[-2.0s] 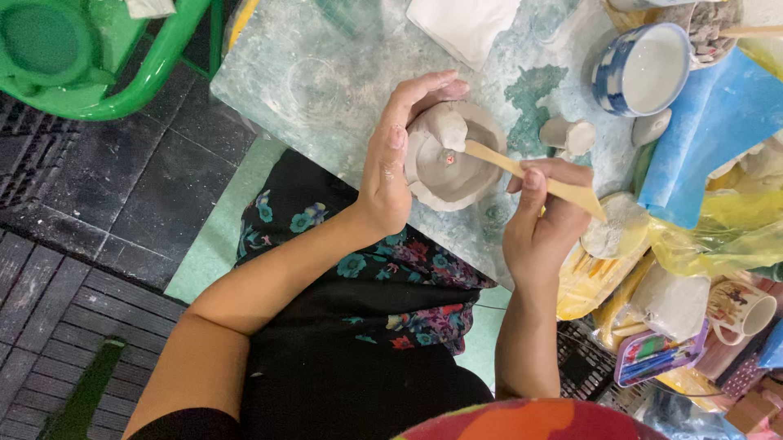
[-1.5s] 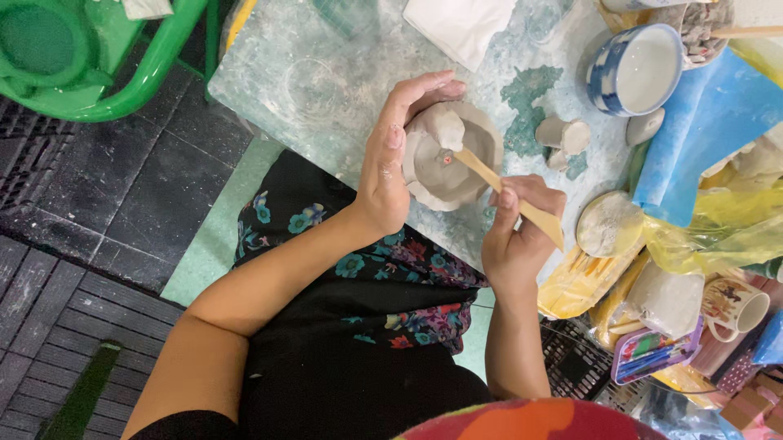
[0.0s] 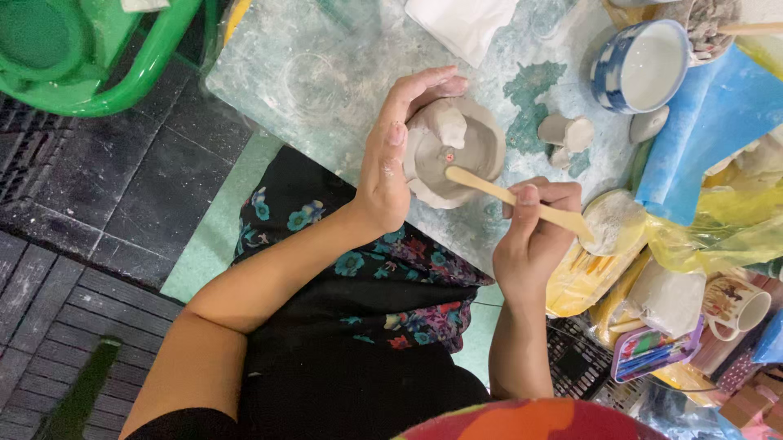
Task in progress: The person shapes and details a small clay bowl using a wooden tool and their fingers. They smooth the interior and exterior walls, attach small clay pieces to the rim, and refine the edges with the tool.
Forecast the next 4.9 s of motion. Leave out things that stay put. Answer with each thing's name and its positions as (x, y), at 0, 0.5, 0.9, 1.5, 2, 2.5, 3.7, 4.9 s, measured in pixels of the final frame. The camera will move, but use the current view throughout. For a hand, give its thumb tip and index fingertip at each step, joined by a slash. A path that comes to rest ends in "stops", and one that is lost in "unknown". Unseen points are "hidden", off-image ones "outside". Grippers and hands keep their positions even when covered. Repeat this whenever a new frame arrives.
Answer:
wooden modelling tool: (520, 202) (533, 173) (541, 175) (536, 144) (541, 146) (516, 176) (478, 197) (491, 207)
left hand: (392, 122)/(443, 80) (396, 123)/(447, 80) (393, 124)/(444, 78) (386, 121)/(440, 77) (390, 123)/(441, 77) (384, 122)/(439, 78) (367, 132)/(438, 75) (374, 135)/(439, 73)
right hand: (531, 188)/(529, 195) (538, 159)/(526, 170) (550, 169)/(542, 164) (537, 134)/(525, 136) (541, 140)/(533, 138) (516, 170)/(506, 171) (480, 189)/(482, 190) (501, 211)/(491, 202)

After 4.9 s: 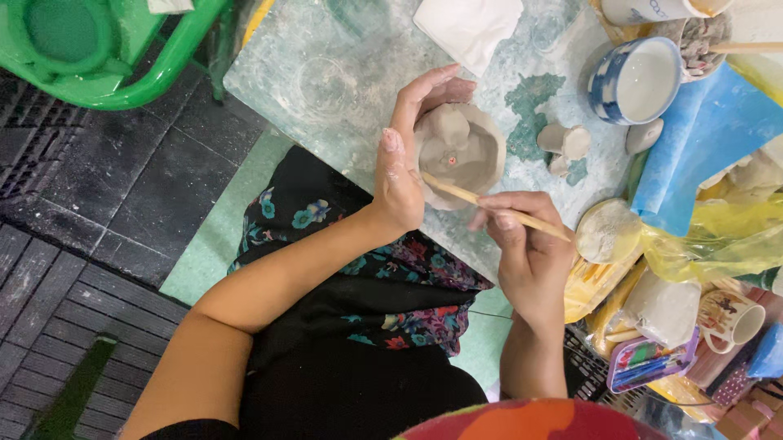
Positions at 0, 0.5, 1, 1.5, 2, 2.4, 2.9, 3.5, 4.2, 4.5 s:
wooden modelling tool: (495, 207) (526, 213) (479, 257) (479, 259) (563, 213) (509, 185) stops
thin yellow plastic sculpting tool: hidden hidden (533, 223) (533, 223) (533, 223) (541, 225) (549, 227) (456, 178) (509, 197) (566, 234)
left hand: (386, 133)/(448, 77) (451, 214)/(434, 87) (428, 211)/(465, 92) (423, 210)/(462, 98) (466, 231)/(440, 91) (465, 206)/(452, 115) (389, 92)/(458, 60) (359, 128)/(402, 50) (360, 135)/(403, 49) (374, 132)/(418, 53)
right hand: (503, 212)/(494, 204) (543, 212)/(523, 213) (491, 276)/(485, 262) (497, 272)/(492, 261) (585, 235)/(592, 237) (521, 220)/(540, 208) (541, 237)/(550, 239) (454, 184)/(464, 177) (516, 214)/(526, 210) (561, 242)/(572, 233)

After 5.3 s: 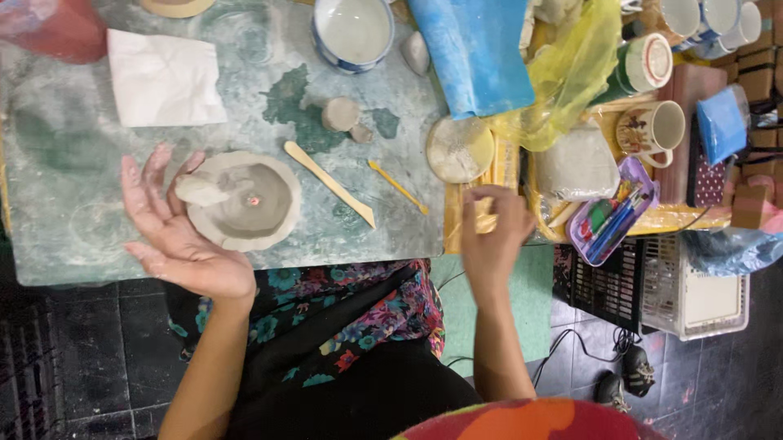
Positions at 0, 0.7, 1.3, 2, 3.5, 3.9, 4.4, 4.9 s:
yellow plastic sculpting knife: hidden hidden (529, 224) (492, 251) (210, 195) (212, 176) (212, 178) (278, 166)
left hand: (130, 245)/(138, 161) (130, 246)/(142, 165) (104, 249)/(139, 153) (176, 202)/(168, 148) (191, 208)/(79, 165) (196, 203)/(80, 169) (200, 210)/(78, 172) (212, 195)/(82, 166)
right hand: (465, 200)/(474, 196) (483, 184)/(494, 181) (543, 260)/(538, 255) (467, 297)/(457, 295) (204, 217)/(163, 176) (204, 193)/(184, 168) (207, 208)/(168, 170) (259, 177)/(261, 156)

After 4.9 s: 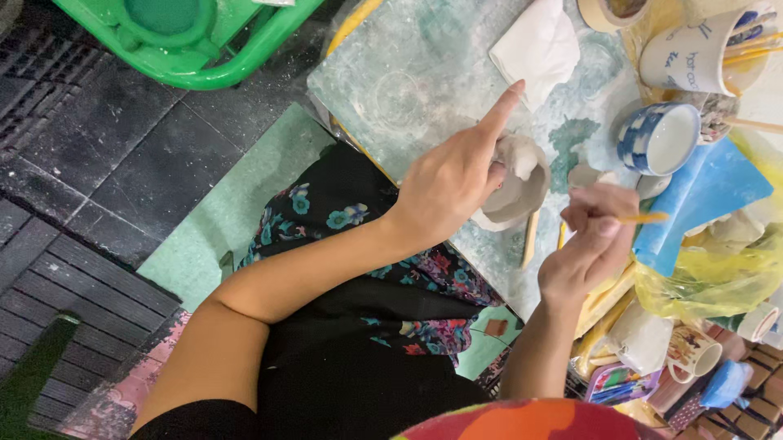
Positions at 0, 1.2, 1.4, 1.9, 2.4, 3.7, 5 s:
yellow plastic sculpting knife: (618, 219) (529, 210) (521, 208) (504, 189) (502, 191) (519, 227) (570, 235)
left hand: (500, 168)/(515, 91) (458, 173)/(487, 102) (447, 165)/(479, 99) (446, 164)/(472, 94) (448, 165)/(469, 98) (456, 174)/(480, 108) (524, 235)/(497, 138)
right hand: (617, 219)/(582, 188) (532, 227)/(548, 223) (525, 214)/(531, 211) (510, 201)/(515, 198) (507, 200)/(513, 198) (522, 235)/(534, 235) (568, 235)/(574, 236)

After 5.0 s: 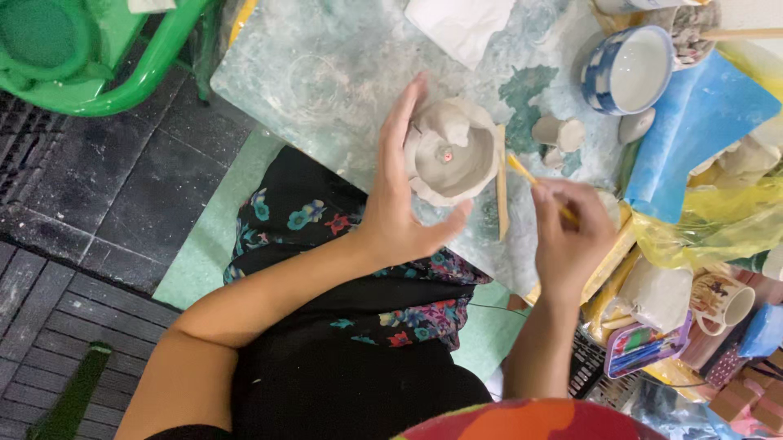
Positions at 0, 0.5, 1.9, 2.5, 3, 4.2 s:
yellow plastic sculpting knife: (542, 188) (522, 213) (506, 223) (494, 229) (481, 239) (501, 250)
left hand: (462, 196)/(405, 94) (474, 201)/(438, 138) (478, 199)/(448, 154) (481, 203)/(450, 157) (484, 199)/(451, 158) (471, 214)/(462, 182)
right hand: (540, 188)/(546, 189) (520, 216)/(527, 208) (501, 220)/(504, 213) (489, 227)/(491, 219) (475, 236)/(478, 228) (501, 246)/(501, 239)

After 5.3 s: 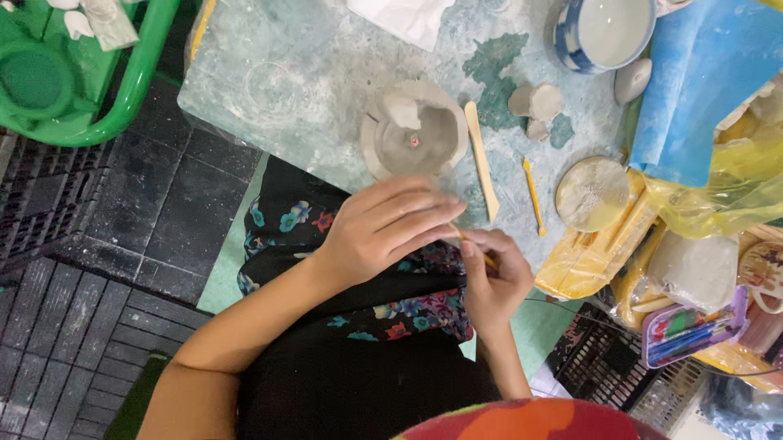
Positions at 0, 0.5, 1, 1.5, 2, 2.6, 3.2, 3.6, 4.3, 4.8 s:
yellow plastic sculpting knife: (473, 247) (452, 231) (438, 227) (428, 228) (426, 227) (419, 229) (416, 226) (411, 227) (405, 225) (404, 228)
small scrap of grey clay: hidden hidden (370, 160) (372, 158) (365, 157) (360, 156) (353, 151) (351, 150) (351, 148) (345, 144)
left hand: (447, 240)/(457, 206) (394, 215)/(402, 182) (403, 203)/(403, 180) (402, 204)/(402, 178) (393, 204)/(395, 179) (393, 204)/(393, 175) (380, 196)/(390, 173) (380, 198)/(385, 171) (374, 196)/(383, 170) (369, 194)/(381, 171)
right hand: (468, 242)/(471, 234) (457, 235)/(458, 222) (439, 232)/(440, 221) (430, 235)/(430, 224) (426, 235)/(427, 224) (419, 238)/(419, 224) (415, 235)/(418, 223) (410, 232)/(413, 218) (403, 234)/(408, 220) (402, 238)/(407, 223)

